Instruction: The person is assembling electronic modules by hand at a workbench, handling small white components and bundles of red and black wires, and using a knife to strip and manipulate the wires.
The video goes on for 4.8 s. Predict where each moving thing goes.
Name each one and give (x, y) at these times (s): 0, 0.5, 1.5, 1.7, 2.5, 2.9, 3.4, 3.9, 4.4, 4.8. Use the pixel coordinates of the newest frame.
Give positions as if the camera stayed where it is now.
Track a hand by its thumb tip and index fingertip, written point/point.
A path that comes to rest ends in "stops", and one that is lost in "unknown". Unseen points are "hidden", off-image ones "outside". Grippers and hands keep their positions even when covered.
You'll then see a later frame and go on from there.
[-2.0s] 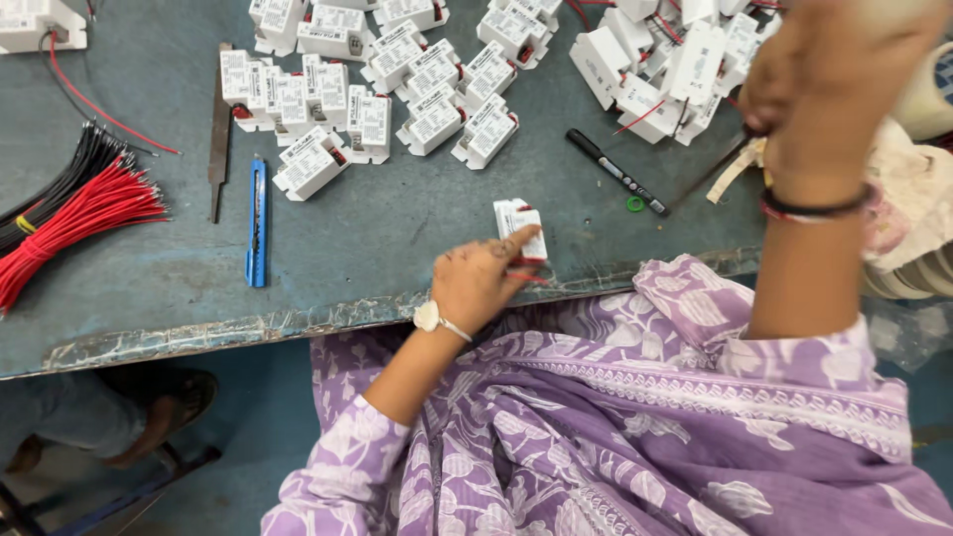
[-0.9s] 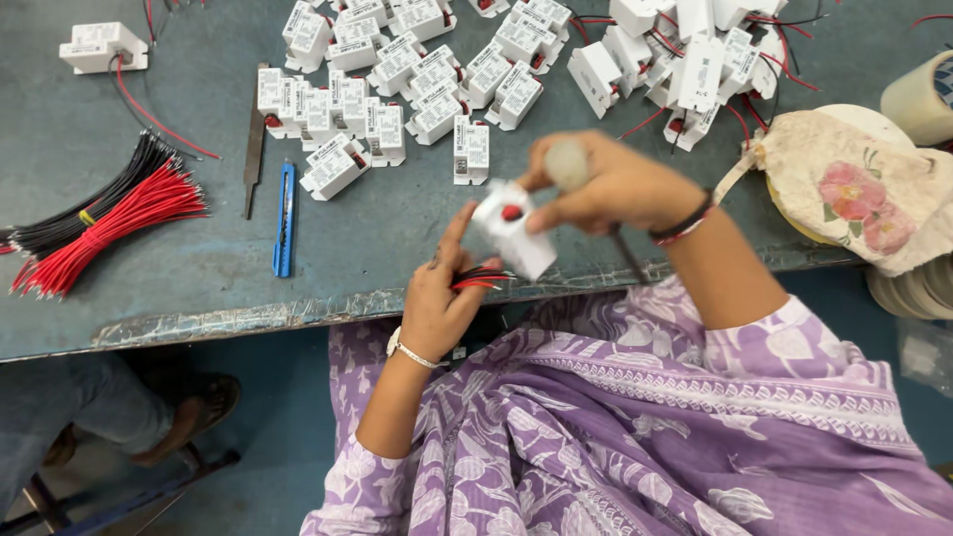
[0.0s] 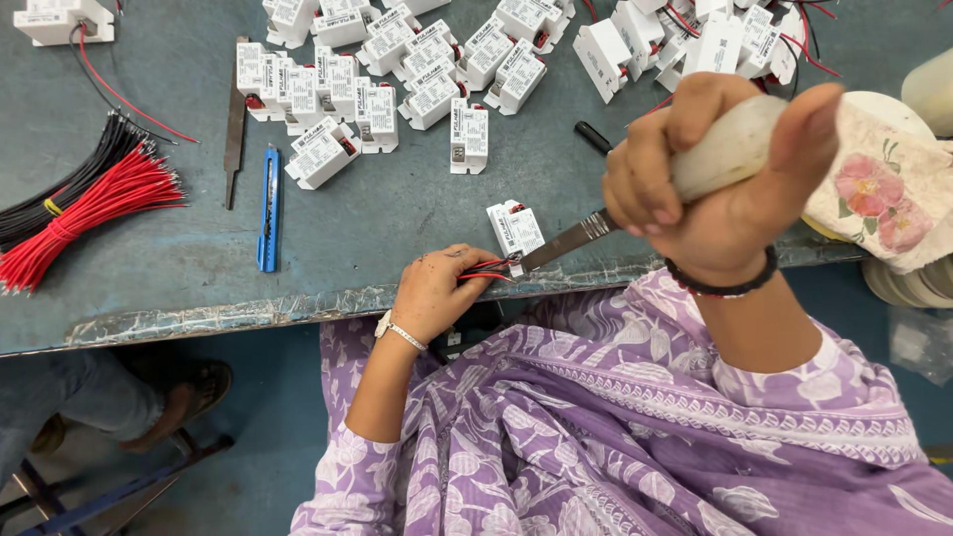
metal file with pale handle: (648, 197) (620, 225) (772, 23) (730, 43) (575, 214) (527, 184) (779, 133) (695, 217) (616, 237) (611, 229)
white driver module: (517, 234) (518, 232) (490, 199) (432, 158) (415, 155) stops
white driver module: hidden hidden hidden hidden (506, 235) (493, 251) (489, 213) (480, 256) (530, 249) (534, 244)
small bunch of red and black wires: (485, 270) (492, 272) (521, 242) (461, 199) (448, 252) (449, 237) (488, 237) (467, 310) (494, 297) (510, 301)
left hand: (489, 275)/(494, 266) (490, 279)/(495, 267) (512, 248)/(524, 214) (458, 208)/(469, 177) (461, 253)/(465, 219) (455, 245)/(446, 242) (484, 239)/(483, 217) (475, 297)/(486, 281) (507, 286)/(503, 275) (519, 284)/(515, 273)
right hand: (872, 87)/(702, 171) (781, 201)/(652, 218) (729, 32)/(765, 23) (683, 63)/(735, 51) (500, 233)/(506, 222) (499, 218)/(507, 218) (758, 34)/(804, 35) outside/(779, 165) (784, 211)/(659, 223) (778, 222)/(646, 217)

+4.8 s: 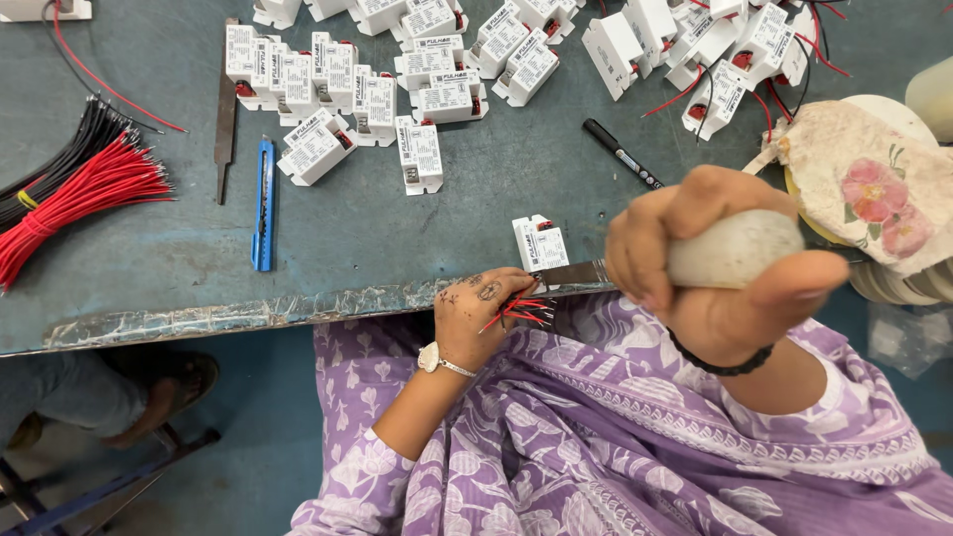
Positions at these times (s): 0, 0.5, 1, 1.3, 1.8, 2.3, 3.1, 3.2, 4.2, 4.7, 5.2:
metal file with pale handle: (655, 264) (694, 279) (660, 261) (647, 251) (687, 247) (670, 262) (613, 100) (514, 129) (531, 196) stops
white driver module: (541, 247) (541, 247) (543, 249) (541, 246) (547, 246) (557, 261) stops
small bunch of red and black wires: (521, 311) (521, 310) (534, 314) (533, 320) (521, 306) (506, 316) (445, 292) (446, 297) (442, 286) (453, 268) (495, 229)
left hand: (530, 294)/(527, 283) (525, 297)/(528, 282) (515, 303)/(532, 288) (520, 301)/(532, 289) (523, 298)/(532, 283) (523, 292)/(525, 279) (460, 299)/(452, 334) (463, 303)/(454, 340) (464, 282)/(479, 292) (462, 286)/(462, 278) (499, 248)/(464, 192)
right hand: (859, 280)/(688, 248) outside/(748, 247) (844, 266)/(684, 233) (799, 235)/(670, 231) (950, 211)/(762, 226) (856, 246)/(711, 243) (570, 129)/(607, 77) (510, 164)/(516, 107) (472, 248)/(449, 221) (449, 305)/(433, 270) (496, 213)/(454, 227)

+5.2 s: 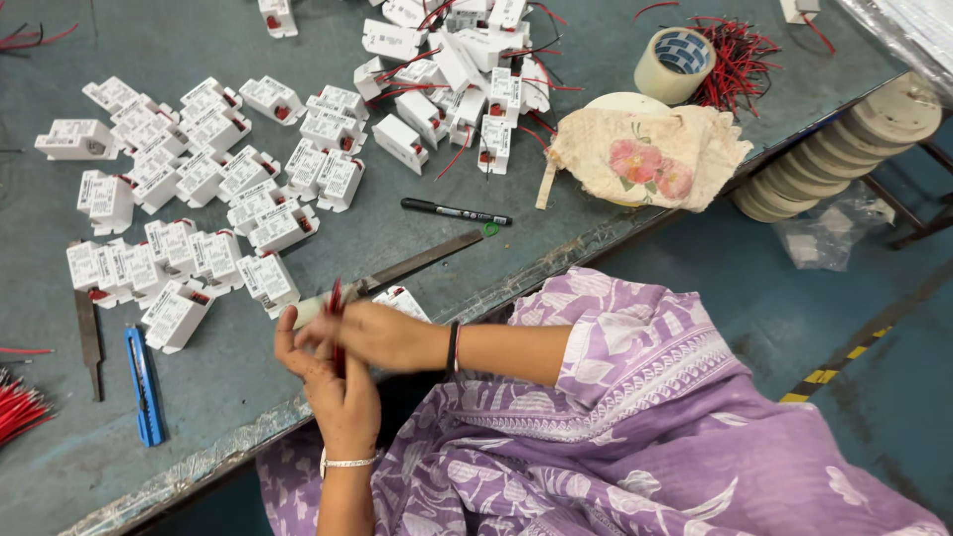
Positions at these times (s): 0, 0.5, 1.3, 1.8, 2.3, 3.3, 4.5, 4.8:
metal file with pale handle: (387, 275) (387, 275) (387, 275) (387, 275) (387, 275) (393, 247) (384, 294) (405, 291)
white driver module: (268, 281) (268, 281) (268, 281) (268, 281) (268, 281) (206, 281) (150, 328) (150, 328)
white driver module: (402, 305) (402, 305) (402, 305) (402, 305) (359, 380) (249, 271) (204, 301) (204, 301)
white driver module: hidden hidden hidden (493, 99) (398, 305) (393, 330) stops
small bunch of red and black wires: (337, 328) (658, 50) hidden hidden hidden hidden hidden hidden
few red and black wires: hidden hidden hidden hidden hidden (379, 385) (401, 356) (403, 356)
left hand: (350, 341)/(299, 310) (355, 341)/(330, 316) (352, 348)/(347, 339) (386, 348)/(362, 326) (395, 379)/(365, 351) (295, 274)/(254, 240) (392, 365)/(389, 364) (394, 368)/(391, 367)
right hand: (322, 317)/(307, 341) (640, 52)/(639, 52) (632, 55)/(649, 29) (485, 131)/(484, 84) (379, 315)/(388, 281) (384, 278)/(383, 254) (369, 222)/(396, 237) (436, 212)/(451, 249)

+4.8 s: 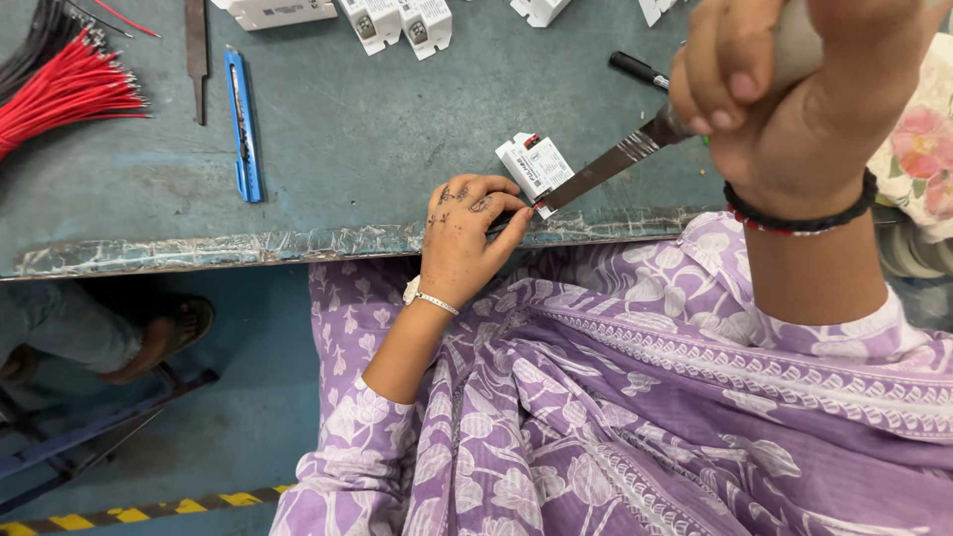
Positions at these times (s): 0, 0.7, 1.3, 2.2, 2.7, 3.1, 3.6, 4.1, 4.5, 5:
metal file with pale handle: (677, 122) (688, 176) (748, 180) (656, 132) (838, 29) (756, 14) (682, 11) (675, 10) (578, 76) (658, 137)
white driver module: (536, 171) (533, 163) (532, 157) (519, 150) (487, 78) (460, 26) stops
white driver module: (752, 23) (752, 23) (752, 23) (752, 23) (752, 23) (735, 24) (652, 23) (641, 21) (541, 96) (505, 168)
few red and black wires: (530, 208) (536, 204) (540, 202) (559, 232) (544, 198) (469, 111) (420, 116) (421, 110) (434, 123) (503, 166)
left hand: (525, 216)/(519, 213) (526, 209)/(518, 208) (528, 208)/(520, 207) (536, 227)/(524, 220) (539, 189)/(524, 179) (455, 116)/(456, 123) (402, 126)/(419, 136) (410, 128)/(423, 136) (435, 134)/(450, 136) (508, 186)/(497, 185)
right hand: (910, 0)/(765, 96) (840, 147)/(807, 204) (876, 165)/(881, 217) (805, 65)/(740, 123) outside (743, 49)/outside (680, 39)/outside (656, 40)/outside (537, 102)/(566, 51) (746, 28)/(673, 27)

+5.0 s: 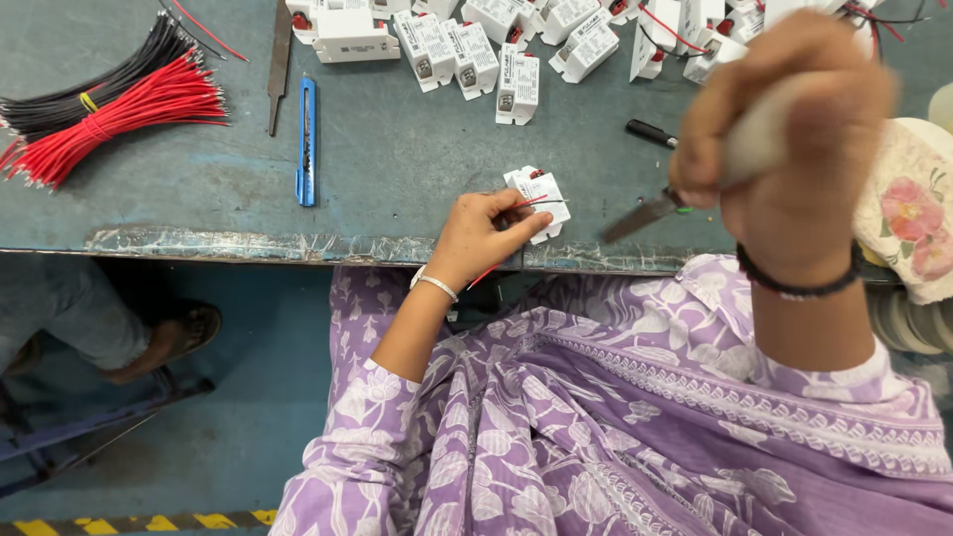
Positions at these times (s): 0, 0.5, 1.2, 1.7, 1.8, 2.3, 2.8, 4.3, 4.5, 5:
metal file with pale handle: (692, 186) (689, 174) (677, 180) (691, 142) (700, 142) (716, 197) (707, 193) (642, 184) (665, 167) outside
white driver module: (538, 203) (542, 200) (540, 202) (540, 200) (541, 201) (545, 199) (545, 202) (541, 195) (552, 192) (527, 156)
few red and black wires: (533, 201) (524, 220) (529, 226) (532, 226) (532, 225) (536, 223) (537, 226) (538, 224) (532, 240) (560, 183)
left hand: (539, 218)/(527, 217) (534, 234)/(524, 231) (536, 236)/(524, 237) (536, 238)/(522, 239) (536, 237)/(523, 238) (539, 237)/(523, 242) (539, 239)/(525, 243) (545, 238)/(537, 239) (540, 246)/(531, 256) (553, 195)/(552, 203)
right hand: (779, 108)/(713, 100) (941, 99)/(792, 103) (918, 122)/(768, 119) outside/(816, 42) outside/(830, 35) outside/(835, 140) (945, 200)/(852, 117) (831, 158)/(714, 122) (876, 117)/(741, 104) (762, 19)/outside

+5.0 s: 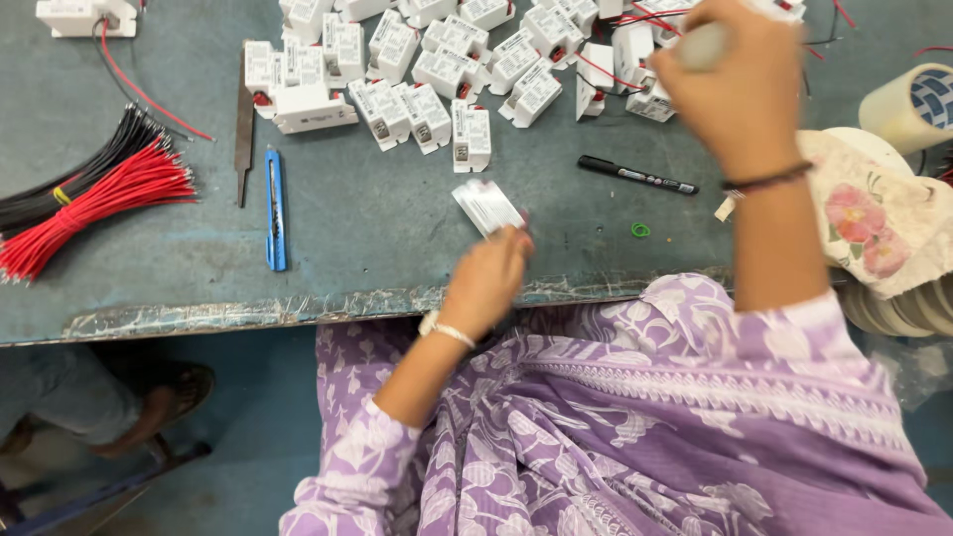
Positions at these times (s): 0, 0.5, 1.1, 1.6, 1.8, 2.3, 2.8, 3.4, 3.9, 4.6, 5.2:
metal file with pale handle: (700, 49) (667, 75) (539, 184) (644, 194) (627, 198) (617, 196) (620, 199) (618, 195) (639, 176) (634, 195) (603, 201)
white driver module: (488, 208) (383, 166) stops
white driver module: (654, 100) (639, 89) (518, 235) (530, 245) (528, 241) (533, 243) (536, 244) (533, 238) stops
few red and black wires: (524, 228) (431, 171) (482, 256) (502, 265) (497, 258) (509, 259) (512, 269) (515, 267) (516, 263) stops
left hand: (518, 240)/(520, 247) (438, 184)/(450, 203) (493, 267)/(478, 259) (514, 273)/(503, 275) (507, 265)/(499, 271) (517, 267)/(509, 273) (519, 277)/(510, 280) (516, 272)/(508, 272) (517, 269)/(508, 270) (517, 268)/(508, 270) (517, 262)/(507, 257)
right hand: (678, 72)/(699, 41) (641, 106)/(658, 69) (521, 225)/(519, 184) (816, 78)/(730, 106) (769, 78)/(693, 110) (721, 108)/(673, 133) (783, 131)/(694, 133) (790, 138)/(693, 129) (802, 109)/(718, 101) (823, 130)/(720, 132) (752, 164)/(676, 136)

